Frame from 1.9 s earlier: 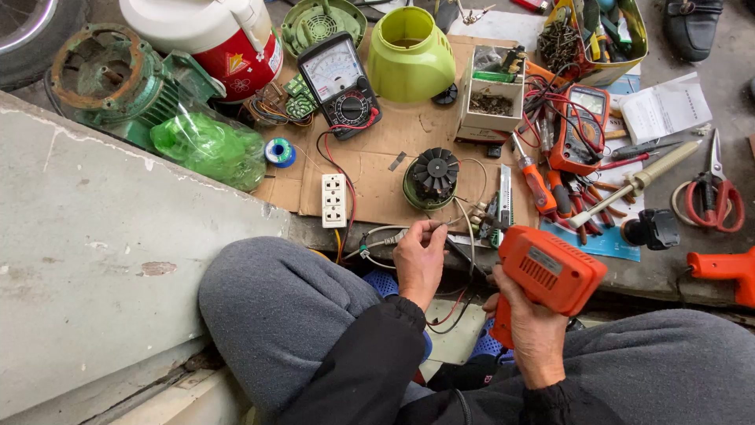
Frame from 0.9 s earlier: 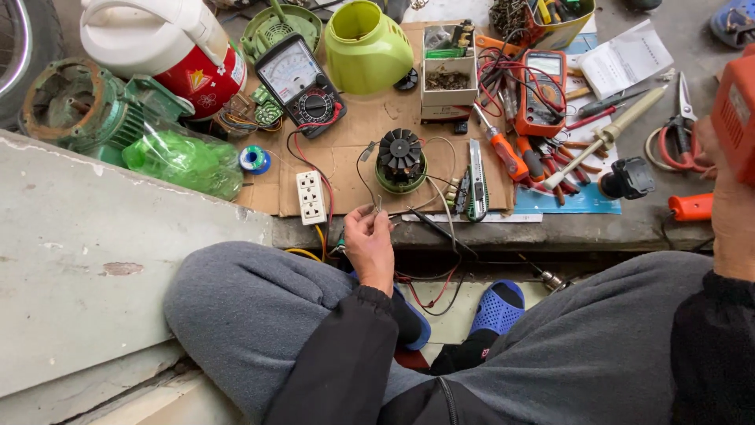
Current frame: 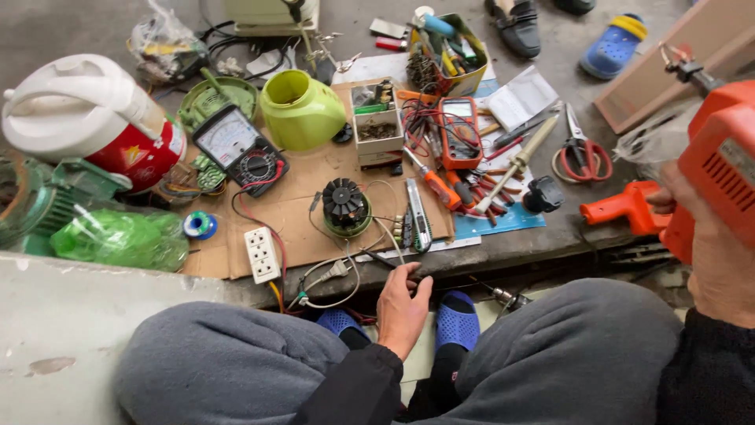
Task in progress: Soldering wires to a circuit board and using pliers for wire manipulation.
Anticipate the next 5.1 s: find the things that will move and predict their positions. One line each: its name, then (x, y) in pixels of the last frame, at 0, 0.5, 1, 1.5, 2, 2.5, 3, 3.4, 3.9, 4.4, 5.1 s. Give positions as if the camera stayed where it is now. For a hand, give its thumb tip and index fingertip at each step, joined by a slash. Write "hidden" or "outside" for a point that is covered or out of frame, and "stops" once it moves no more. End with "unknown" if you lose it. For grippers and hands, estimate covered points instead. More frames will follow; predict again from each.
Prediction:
orange soldering gun: (720, 159) (557, 263) (575, 261) (570, 220) (564, 210) (560, 238) stops
green-handled utility knife: (418, 216) (418, 216) (418, 216) (418, 216) (418, 216) (418, 216) (418, 216) (414, 228) (429, 237) (464, 248) (444, 271)
black push-button switch board with wires: (403, 229) (403, 229) (403, 229) (403, 229) (403, 229) (403, 229) (403, 229) (403, 229) (404, 249) (395, 250) (394, 268)
left hand: (427, 281)/(418, 267) (438, 246)/(399, 223) (420, 252)/(396, 229) (412, 266)/(403, 238) (427, 270)/(410, 243) (433, 259)/(413, 235) (430, 265)/(412, 238) (428, 281)/(415, 247) (400, 281)/(385, 251) (403, 278)/(385, 249) (402, 273)/(386, 248)
right hand: (669, 174)/(682, 161) (516, 289)/(536, 261) (547, 256)/(536, 254) (558, 230)/(546, 244) (556, 225)/(561, 243) (537, 261)/(547, 251) (438, 249)/(442, 234) (420, 251)/(430, 244) (433, 257)/(437, 253) (459, 262)/(454, 257) (441, 258)/(429, 252)

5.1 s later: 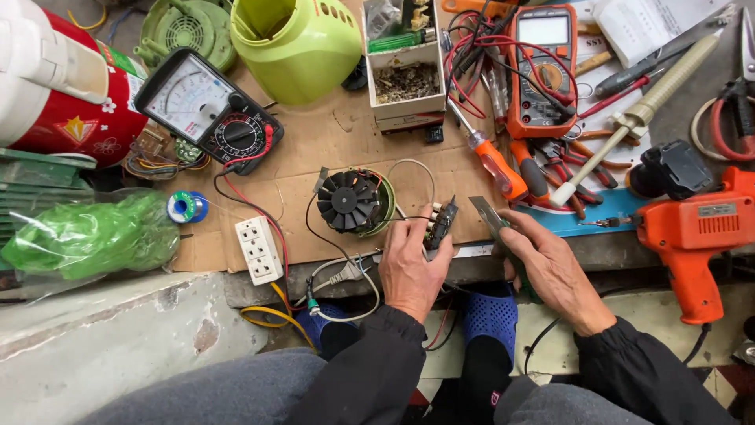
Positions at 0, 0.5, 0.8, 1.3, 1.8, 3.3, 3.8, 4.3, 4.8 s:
green-handled utility knife: (505, 240) (502, 245) (501, 256) (488, 239) (477, 230) (471, 216) (495, 247) (480, 223) (480, 221)
left hand: (450, 242)/(432, 208) (451, 232)/(435, 202) (453, 233)/(436, 201) (456, 231)/(439, 199) (463, 237)/(434, 198) (466, 242)/(440, 195) stops
right hand: (506, 234)/(490, 217) (498, 233)/(488, 222) (495, 231)/(478, 215) (488, 230)/(473, 215) (480, 235)/(473, 221) (471, 223)/(459, 211) (472, 226)/(472, 250) (467, 224)/(472, 245) (466, 230)/(481, 242)

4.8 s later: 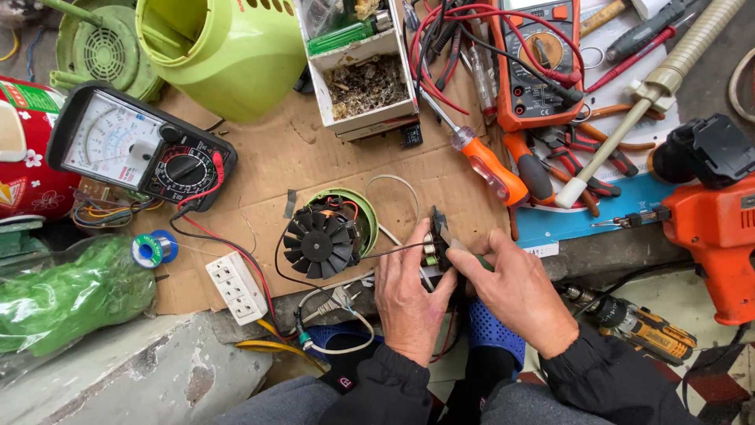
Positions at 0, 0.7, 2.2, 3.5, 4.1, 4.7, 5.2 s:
right hand: (458, 259)/(477, 269) (459, 257)/(471, 272) (468, 250)/(468, 286) (452, 247)/(459, 273) (453, 254)/(463, 255) (453, 251)/(458, 274) (450, 254)/(466, 258)

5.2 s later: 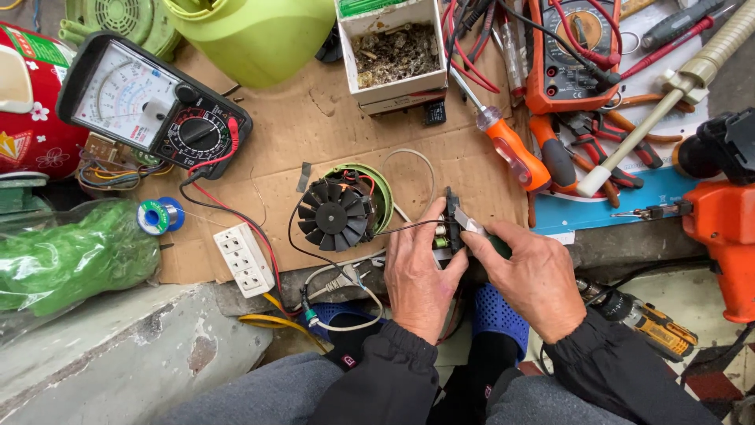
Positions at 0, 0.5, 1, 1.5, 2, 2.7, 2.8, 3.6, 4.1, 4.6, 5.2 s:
green-handled utility knife: (486, 237) (499, 263) (499, 264) (502, 264) (506, 266) (506, 266) (505, 266) (489, 239) (477, 238) (494, 264) (495, 265)
right hand: (468, 236)/(484, 241) (482, 226)/(476, 266) (479, 224)/(478, 268) (479, 222)/(478, 268) (485, 217)/(485, 259) (486, 220)/(482, 258) (483, 221)/(480, 259) (469, 235)/(473, 242) (476, 226)/(471, 263) (481, 225)/(475, 267) (481, 225)/(477, 270)

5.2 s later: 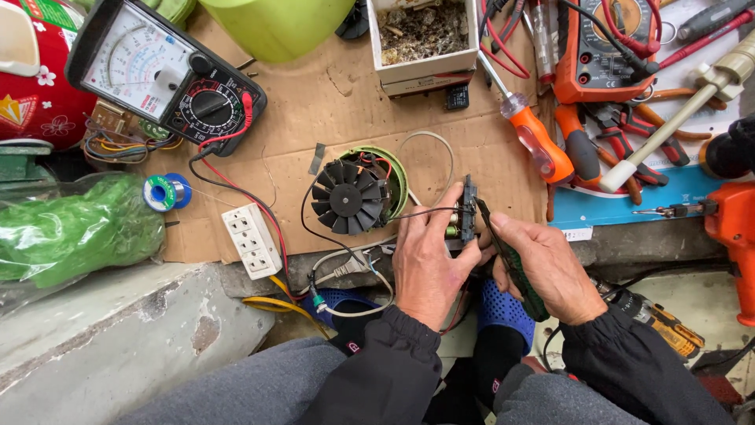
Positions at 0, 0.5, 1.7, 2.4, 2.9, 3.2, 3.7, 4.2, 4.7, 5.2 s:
green-handled utility knife: (510, 257) (510, 257) (496, 224) (491, 222) (493, 232) (508, 256) (507, 265) (514, 274) (499, 244) (499, 240)
right hand: (498, 216)/(491, 262) (497, 218)/(492, 257) (498, 223)/(493, 237) (499, 218)/(491, 234) (490, 218)/(486, 246) (499, 210)/(486, 248) (499, 208)/(487, 255) (499, 219)/(487, 258) (485, 233)/(490, 255) (490, 228)/(489, 252)

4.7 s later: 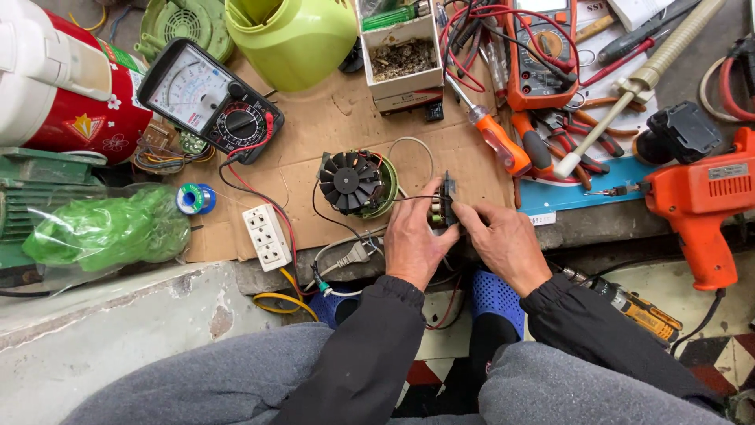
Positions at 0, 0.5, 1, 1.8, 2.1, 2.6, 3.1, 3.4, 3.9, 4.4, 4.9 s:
green-handled utility knife: (472, 217) (471, 213) (472, 209) (471, 205) (464, 199) (480, 229) (497, 233) (490, 211) (480, 209) stops
left hand: (457, 230)/(439, 178) (461, 225)/(438, 177) (463, 221)/(439, 175) (462, 216)/(439, 172) (459, 219)/(439, 170) (456, 221)/(438, 170) (448, 223)/(443, 172) (438, 222)/(448, 176) (446, 210)/(450, 178) stops
right hand: (459, 206)/(466, 229) (462, 201)/(465, 226) (461, 201)/(464, 222) (459, 195)/(460, 214) (462, 189)/(464, 231) (471, 183)/(461, 227) (483, 192)/(475, 217) (486, 198)/(480, 216) (480, 206)/(477, 216) (478, 204)/(480, 218) (476, 205)/(486, 220)

